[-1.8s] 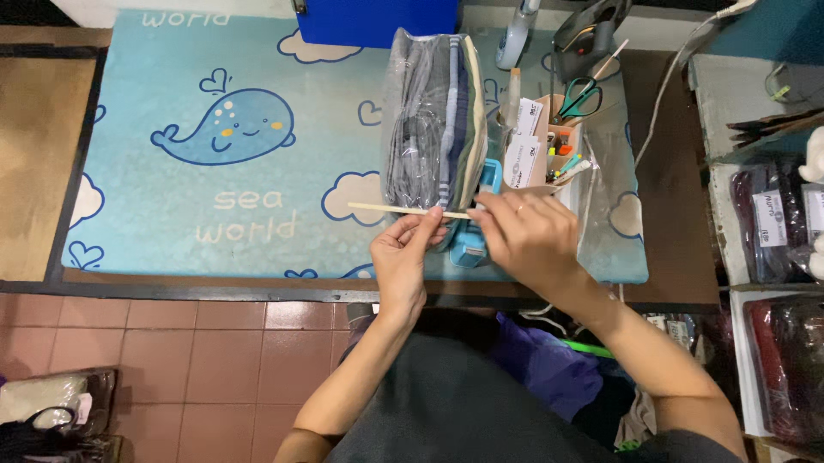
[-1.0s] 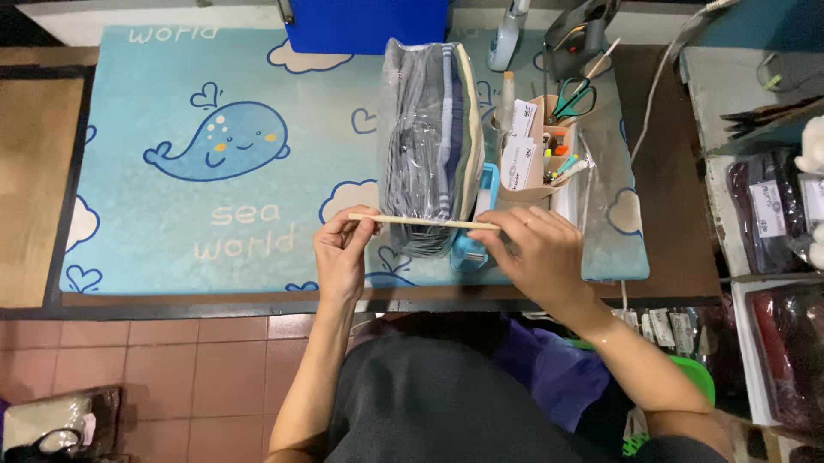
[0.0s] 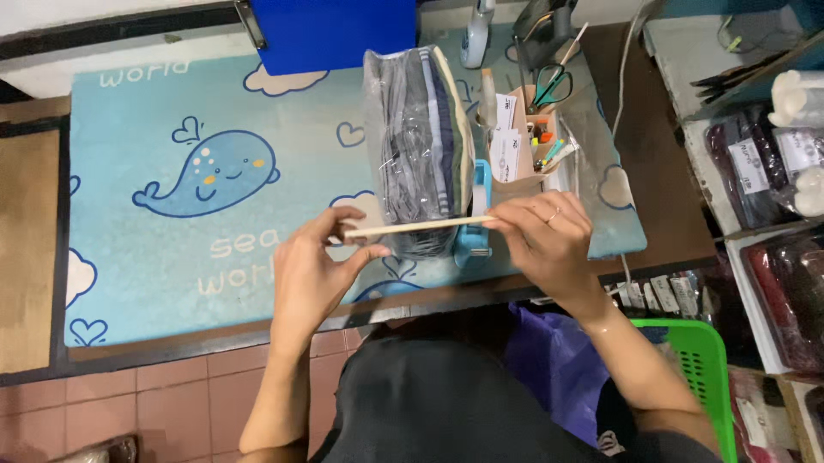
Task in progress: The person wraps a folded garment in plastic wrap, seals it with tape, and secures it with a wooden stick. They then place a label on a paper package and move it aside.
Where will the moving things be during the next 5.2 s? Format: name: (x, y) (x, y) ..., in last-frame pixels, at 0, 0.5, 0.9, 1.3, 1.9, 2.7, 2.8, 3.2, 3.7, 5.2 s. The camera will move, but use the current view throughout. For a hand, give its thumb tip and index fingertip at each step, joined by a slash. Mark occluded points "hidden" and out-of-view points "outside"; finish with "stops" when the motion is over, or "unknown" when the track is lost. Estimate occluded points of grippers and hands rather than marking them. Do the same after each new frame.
wooden stick: (435, 224) (410, 273) (449, 296) (468, 253) (422, 255) (438, 248) (437, 247) (435, 241) (434, 233) (468, 219)
left hand: (390, 249)/(369, 223) (410, 219)/(446, 249) (448, 250)/(451, 247) (450, 255)/(451, 255) (446, 256)/(432, 258) (447, 241)/(450, 246) (448, 239)/(450, 244) (448, 244)/(447, 239) (382, 232)/(377, 231) (392, 226)/(390, 225)
right hand: (488, 214)/(492, 213) (439, 247)/(437, 227) (474, 284)/(466, 269) (496, 250)/(498, 254) (455, 250)/(448, 267) (475, 251)/(459, 245) (468, 252)/(464, 244) (461, 238)/(474, 243) (465, 234)/(472, 236) (552, 225)/(546, 214)

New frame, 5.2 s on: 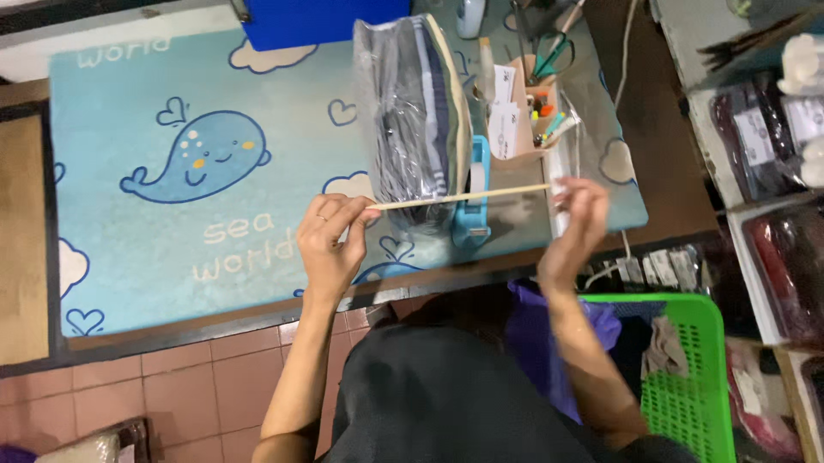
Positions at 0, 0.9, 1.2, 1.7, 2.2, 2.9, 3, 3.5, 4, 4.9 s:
right hand: (544, 201)/(538, 190) (476, 236)/(494, 237) (472, 242)/(482, 243) (480, 256)/(481, 264) (401, 192)/(406, 187) (417, 215)/(474, 178) (446, 222)/(482, 205) (483, 215)/(501, 209) (475, 244)/(481, 248) (450, 192)/(469, 174)

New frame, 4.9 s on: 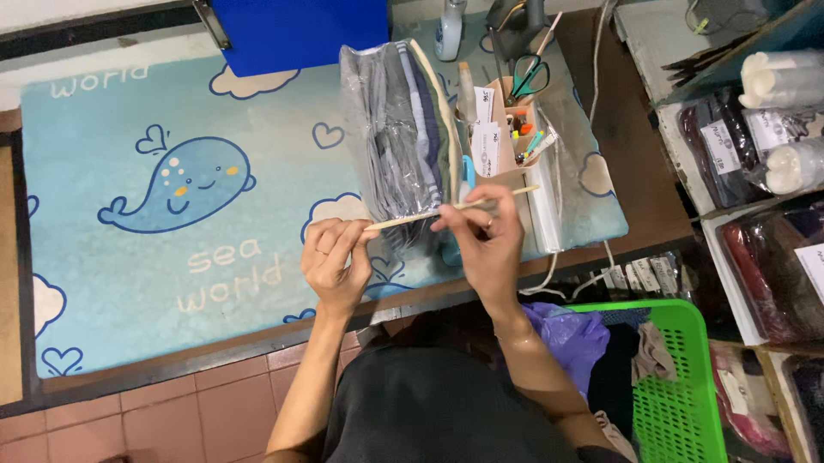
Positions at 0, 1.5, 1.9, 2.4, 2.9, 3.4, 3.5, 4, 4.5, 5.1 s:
wooden stick: (448, 210) (512, 177) (432, 68) (314, 99) (401, 129) (402, 169) (404, 158) (373, 119) (352, 122) (563, 105)
plastic-wrapped pack of folded clothes: (399, 135) (404, 147) (398, 157) (305, 185) (310, 223) (308, 215) (307, 212) (293, 200) (300, 196) (300, 196)
left hand: (371, 223)/(370, 226) (445, 216)/(438, 196) (322, 147)/(339, 137) (211, 188)/(255, 197) (241, 276)/(270, 276) (204, 164)/(224, 176) (209, 166)/(236, 182) (321, 193)/(297, 153) (352, 219)/(337, 171) (411, 230)/(405, 195)
right hand: (442, 211)/(459, 192) (570, 161)/(569, 162) (471, 131)/(468, 132) (354, 158)/(356, 161) (390, 179)/(389, 178) (392, 204)/(392, 206) (388, 193)/(387, 196) (379, 152)/(380, 159) (361, 143)/(357, 139) (567, 94)/(553, 91)

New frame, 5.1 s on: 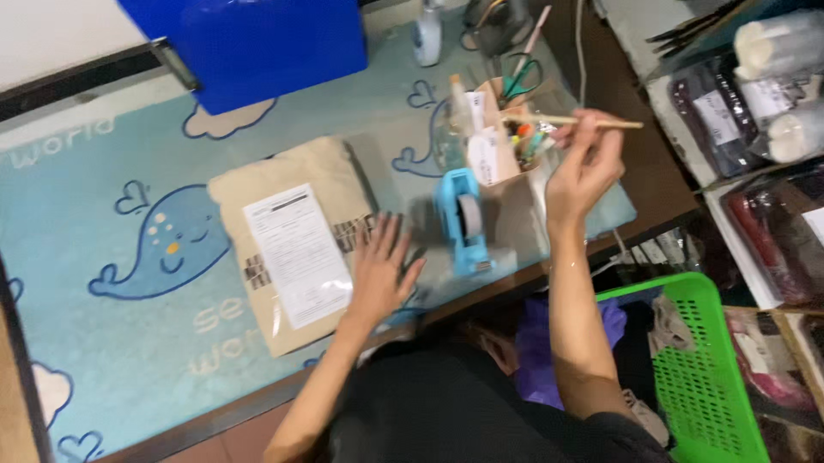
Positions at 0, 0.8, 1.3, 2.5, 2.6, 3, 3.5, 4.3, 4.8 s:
wooden stick: (573, 121) (536, 80) stops
small white label card: (484, 157) (484, 157) (484, 157) (430, 272) (432, 280) (427, 300) (434, 307) (430, 314) (360, 376)
left hand: (430, 265)/(417, 229) (455, 255)/(456, 231) (452, 233)/(454, 222) (435, 280)/(431, 271) (436, 287)/(434, 282) (427, 313)/(428, 297) (438, 313)/(430, 302) (430, 308)/(424, 291) (385, 357)/(382, 335)
right hand: (585, 119)/(567, 115) (494, 133)/(495, 130) (475, 152)/(472, 150) (475, 248)/(480, 238) (478, 248)/(483, 240) (483, 255)/(504, 253) (478, 276)/(498, 274) (447, 294)/(447, 292) (368, 334)/(368, 324)

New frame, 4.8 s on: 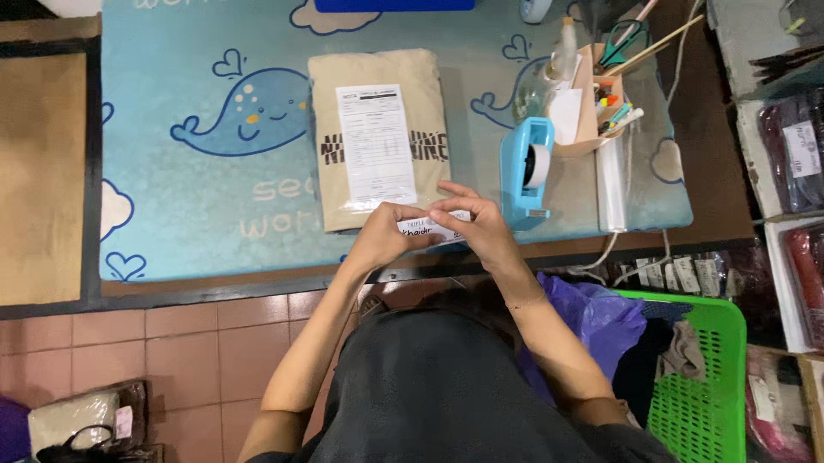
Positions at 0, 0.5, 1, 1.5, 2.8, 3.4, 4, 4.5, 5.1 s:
plastic-wrapped pack of folded clothes: (380, 139) (380, 139) (380, 139) (380, 139) (342, 138) (190, 130) (176, 110) (176, 110) hidden
small white label card: (431, 228) (381, 269) (374, 237) (343, 212) (343, 212) (343, 212) (343, 212) (343, 212) hidden
left hand: (442, 241)/(442, 223) (394, 269)/(392, 262) (388, 231)/(338, 205) (356, 192)/(284, 153) (271, 141)/(270, 152) (95, 122)/(111, 144) (126, 124)/(112, 124) (437, 247)/(436, 234) (637, 268)/(640, 252)
right hand: (430, 217)/(431, 212) (395, 261)/(402, 245) (395, 231)/(398, 229) (413, 208)/(430, 211) (400, 133)/(414, 139) (250, 123)/(265, 122) (315, 162)/(312, 155) (549, 263)/(549, 253) (670, 272)/(709, 257)

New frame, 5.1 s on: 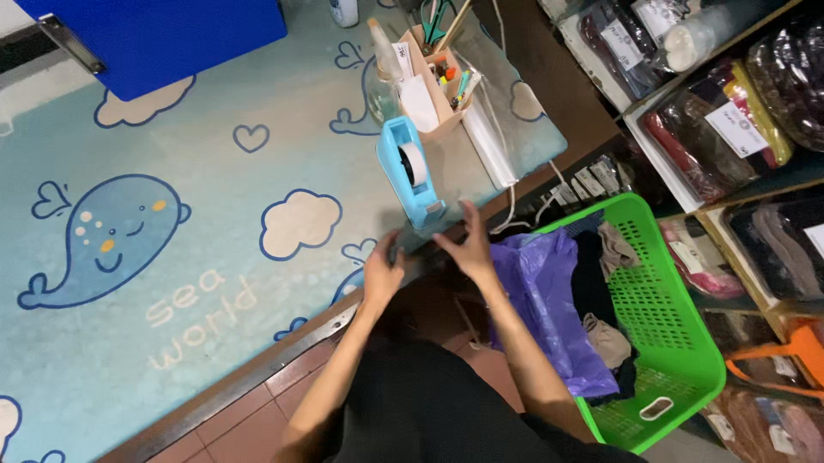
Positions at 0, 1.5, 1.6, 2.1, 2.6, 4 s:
blue tape dispenser: (411, 175) (411, 175) (411, 175) (411, 175) (411, 175) (493, 142)
peach desk organizer with stationery: (431, 87) (549, 43) (570, 47) (584, 55) (584, 40) (587, 42)
clear glass spray bottle: (384, 80) (474, 30) (508, 19) (542, 32) stops
left hand: (402, 247)/(401, 229) (485, 51)/(469, 24) (518, 44)/(503, 19) (548, 50)/(536, 25) (542, 62)/(531, 33) (480, 92)/(472, 91)
right hand: (436, 234)/(463, 204) (557, 76)/(578, 70) (581, 75)/(602, 70) (593, 73)/(611, 74) (594, 69)/(618, 67) (482, 198)/(503, 187)

